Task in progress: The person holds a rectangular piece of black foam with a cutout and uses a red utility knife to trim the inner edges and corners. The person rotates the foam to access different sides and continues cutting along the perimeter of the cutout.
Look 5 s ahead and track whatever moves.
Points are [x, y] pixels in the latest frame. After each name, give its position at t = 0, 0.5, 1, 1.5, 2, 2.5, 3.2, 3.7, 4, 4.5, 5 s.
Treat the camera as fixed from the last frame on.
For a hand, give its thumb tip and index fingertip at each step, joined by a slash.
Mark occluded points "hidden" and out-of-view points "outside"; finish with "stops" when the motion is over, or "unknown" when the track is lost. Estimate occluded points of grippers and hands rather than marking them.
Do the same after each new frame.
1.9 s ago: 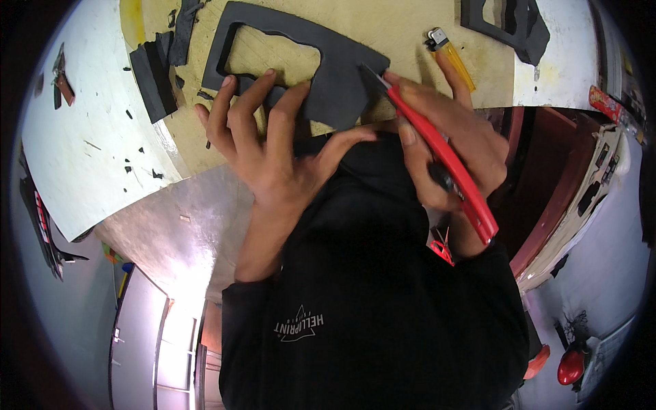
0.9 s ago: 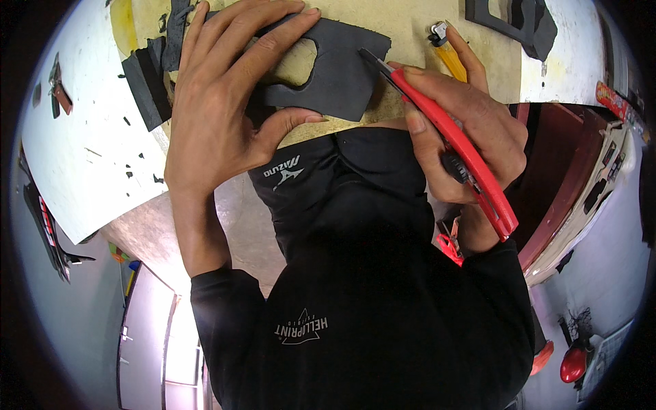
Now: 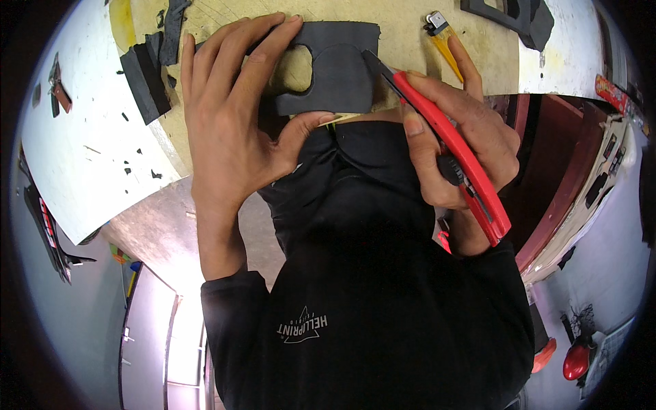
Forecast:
black rectangular foam piece with cutout: [313, 68] [314, 79] [315, 90] [312, 35] [308, 25] [308, 26] [313, 37] stops
red utility knife: [449, 141] [445, 152] [433, 169] [447, 101] [432, 85] [426, 94] [441, 90] [422, 122] [417, 126] stops
left hand: [318, 113]/[303, 22] [332, 117]/[296, 35] [343, 122]/[287, 52] [353, 63]/[270, 11] [332, 65]/outside [335, 65]/[267, 5] [342, 75]/[264, 18] [322, 90]/[285, 1] [322, 92]/outside stops
right hand: [408, 108]/[407, 77] [408, 118]/[410, 85] [400, 131]/[405, 101] [401, 58]/[397, 24] [401, 46]/[399, 8] [392, 55]/[399, 17] [404, 60]/[405, 19] [382, 95]/[375, 76] [373, 102]/[366, 86] [369, 99]/[362, 81] [367, 105]/[359, 82]

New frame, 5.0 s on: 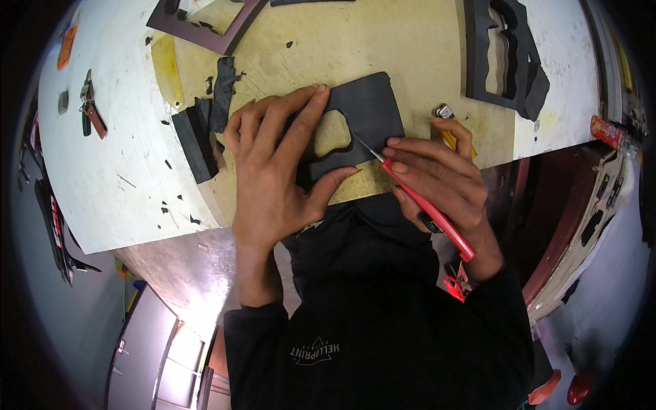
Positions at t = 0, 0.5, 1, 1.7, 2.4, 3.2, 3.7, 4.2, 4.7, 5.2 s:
red utility knife: [422, 203] [422, 204] [417, 208] [406, 217] [414, 208] [394, 222] [394, 226] [399, 223] [403, 220] [415, 215]
left hand: [346, 172]/[326, 91] [345, 173]/[327, 91] [341, 172]/[328, 88] [334, 170]/[334, 83] stops
right hand: [385, 186]/[381, 171] [385, 190]/[380, 172] [382, 197]/[378, 169] [376, 204]/[374, 171] [385, 183]/[380, 170] [369, 201]/[371, 178] [373, 203]/[373, 181] [367, 205]/[373, 179] [371, 209]/[377, 179] [384, 209]/[384, 177]

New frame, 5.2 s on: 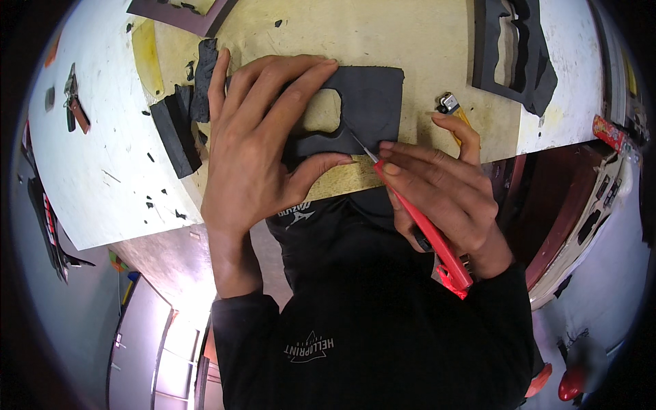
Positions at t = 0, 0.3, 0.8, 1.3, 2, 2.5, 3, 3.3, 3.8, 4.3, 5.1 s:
black rectangular foam piece with cutout: [334, 111] [338, 110] [343, 111] [323, 102] [332, 95] [337, 92] [341, 92] [344, 93] [352, 96] [361, 102] [357, 102]
red utility knife: [415, 213] [423, 214] [434, 214] [412, 227] [424, 222] [429, 224] [434, 228] [435, 230] [439, 234] [445, 236] [519, 232]
left hand: [339, 161]/[331, 66] [338, 162]/[339, 67] [334, 162]/[348, 69] [356, 181]/[346, 121] [387, 169]/[344, 119] [383, 173]/[350, 118] [370, 174]/[352, 124] [372, 177]/[354, 126] [368, 183]/[355, 129] stops
right hand: [382, 206]/[382, 170] [389, 199]/[385, 171] [396, 206]/[389, 172] [388, 199]/[385, 182] [393, 191]/[392, 180] [396, 189]/[391, 184] [396, 216]/[393, 190] [403, 242]/[393, 192] [401, 227]/[396, 199] [406, 217]/[403, 204] [480, 237]/[484, 199]

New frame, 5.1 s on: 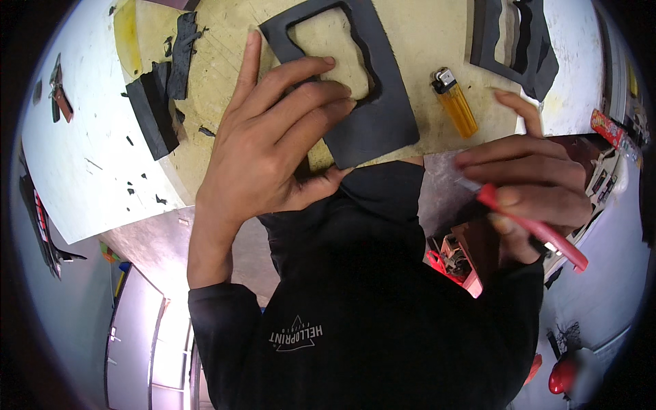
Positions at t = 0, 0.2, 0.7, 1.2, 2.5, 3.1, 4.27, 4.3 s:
black rectangular foam piece with cutout: [346, 76] [306, 85] [296, 104] [296, 104] [297, 101] [297, 103] [349, 104] [347, 104]
red utility knife: [523, 219] [521, 187] [500, 194] [453, 165] [471, 134] [466, 151] [451, 184] [445, 187]
left hand: [351, 162]/[339, 106] [347, 157]/[316, 101] [314, 328]/[308, 241] outside [301, 151]/[288, 62] [286, 155]/[298, 65] [302, 110]/[291, 55] [303, 110]/[294, 55]
right hand: [479, 224]/[484, 181] [502, 191]/[519, 145] [481, 191]/[496, 146] [431, 139]/[441, 105] [436, 114]/[449, 82] [430, 134]/[441, 101] [420, 162]/[447, 126] [417, 163]/[443, 128]

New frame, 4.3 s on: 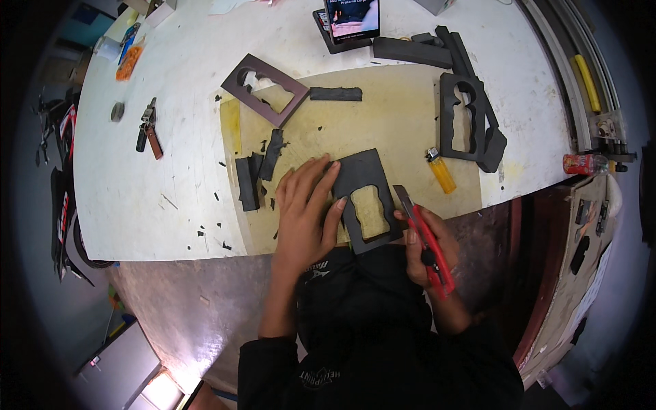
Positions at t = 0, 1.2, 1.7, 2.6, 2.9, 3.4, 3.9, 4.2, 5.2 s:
red utility knife: [427, 244] [386, 227] [382, 228] [381, 225] [383, 224] [384, 227] [387, 237] [399, 251] [380, 224]
right hand: [409, 232]/[420, 206] [371, 212]/[368, 188] [365, 212]/[363, 190] [369, 214]/[364, 190] [373, 209]/[365, 190] [369, 214]/[365, 193] [376, 225]/[371, 207] [384, 234]/[380, 221] [365, 212]/[361, 188]

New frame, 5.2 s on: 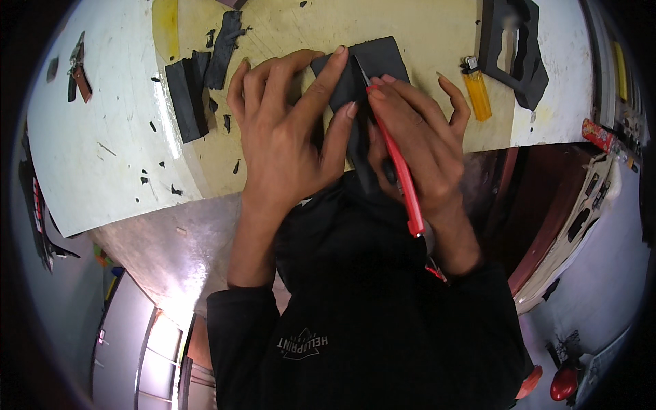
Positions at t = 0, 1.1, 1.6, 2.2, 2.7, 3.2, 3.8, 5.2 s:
black rectangular foam piece with cutout: [364, 105] [366, 106] [365, 105] [365, 106] [375, 115] [365, 118] [374, 117] [380, 120]
red utility knife: [394, 152] [407, 154] [403, 149] [400, 158] [475, 211] [475, 198] [393, 141] [432, 187]
left hand: [345, 108]/[348, 58] [345, 106]/[347, 57] [342, 105]/[344, 56] [343, 100]/[343, 55] [348, 107]/[343, 59] [341, 108]/[331, 54] [338, 106]/[332, 69] [329, 97]/[320, 66]
right hand: [369, 130]/[368, 95] [385, 126]/[381, 99] [379, 125]/[375, 94] [379, 132]/[372, 95] [449, 195]/[474, 179] [432, 304]/[495, 141] [393, 171]/[409, 125] [447, 232]/[440, 202]

